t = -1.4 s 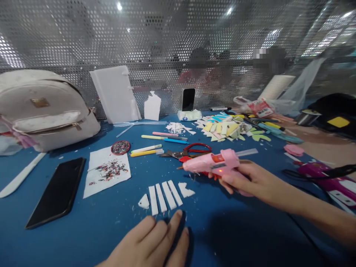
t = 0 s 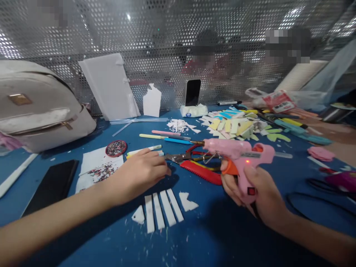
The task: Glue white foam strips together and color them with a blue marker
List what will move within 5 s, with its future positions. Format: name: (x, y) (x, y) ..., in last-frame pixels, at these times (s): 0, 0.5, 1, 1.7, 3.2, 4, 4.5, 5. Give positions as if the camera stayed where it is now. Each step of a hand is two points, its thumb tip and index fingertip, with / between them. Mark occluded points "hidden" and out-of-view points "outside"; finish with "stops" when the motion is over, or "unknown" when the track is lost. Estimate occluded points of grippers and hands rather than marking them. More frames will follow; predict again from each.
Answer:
pink hot glue gun: (243, 156) (253, 148) (250, 147) (250, 146) (244, 147) (228, 148) (230, 148) (231, 149)
left hand: (166, 173)/(168, 177) (175, 181)/(175, 183) (179, 183)/(175, 184) (189, 196)/(181, 193) (182, 222)/(195, 216) (150, 227)/(150, 179) (153, 221)/(154, 179) (170, 232)/(165, 174)
right hand: (241, 161)/(234, 187) (248, 153)/(234, 164) (246, 152)/(234, 162) (248, 151)/(236, 167) (240, 149)/(233, 169) (222, 151)/(219, 164) (226, 152)/(222, 163) (223, 156)/(223, 166)

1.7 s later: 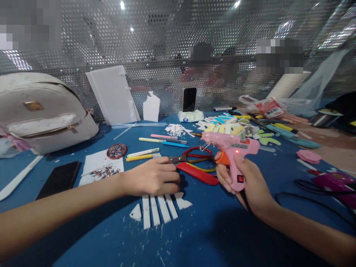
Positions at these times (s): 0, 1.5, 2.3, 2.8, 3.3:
pink hot glue gun: (233, 147) (229, 148) (217, 149) stops
left hand: (182, 192)/(175, 190) (172, 210)/(185, 207) (147, 224)/(147, 177) (149, 218)/(150, 178) (165, 228)/(160, 172)
right hand: (231, 151)/(223, 165) (225, 149)/(220, 167) (211, 152)/(210, 164) (214, 152)/(212, 163) (212, 156)/(213, 166)

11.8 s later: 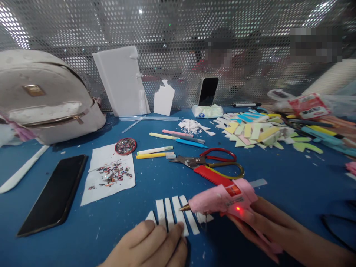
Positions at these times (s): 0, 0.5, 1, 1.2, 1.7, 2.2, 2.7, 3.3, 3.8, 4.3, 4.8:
pink hot glue gun: (231, 200) (239, 197) (241, 191) (242, 193) (243, 192) (241, 195) (241, 190) (250, 178) (260, 177) (254, 174) (253, 176)
left hand: (180, 259)/(185, 238) (180, 249)/(185, 236) (179, 253)/(187, 238) (180, 252)/(187, 237) (179, 249)/(187, 237) (179, 259)/(188, 241) (185, 265)/(188, 244) (188, 236)/(190, 200) (182, 228)/(194, 198) (175, 239)/(180, 185) (180, 232)/(190, 189)
right hand: (237, 206)/(237, 230) (246, 201)/(237, 224) (245, 195)/(233, 217) (246, 196)/(234, 218) (245, 200)/(234, 220) (243, 202)/(230, 221) (243, 198)/(230, 219) (244, 191)/(262, 226) (257, 190)/(271, 220) (248, 186)/(262, 217) (251, 190)/(266, 221)

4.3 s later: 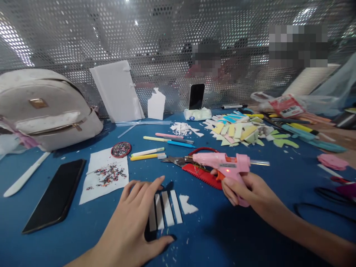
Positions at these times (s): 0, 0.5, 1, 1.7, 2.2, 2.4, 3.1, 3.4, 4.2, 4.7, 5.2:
pink hot glue gun: (227, 165) (227, 168) (229, 167) (228, 169) (227, 178) (239, 164) (246, 158) (245, 157) (299, 173) (296, 173) (296, 173)
left hand: (163, 228)/(165, 178) (168, 221)/(175, 182) (175, 216)/(184, 187) (178, 213)/(188, 197) unknown
right hand: (220, 175)/(235, 202) (222, 178)/(238, 206) (222, 176)/(239, 205) (225, 180)/(239, 208) (223, 186)/(221, 201) (232, 169)/(241, 199) (242, 168)/(253, 199) (247, 168)/(251, 195) (296, 180)/(293, 194) unknown

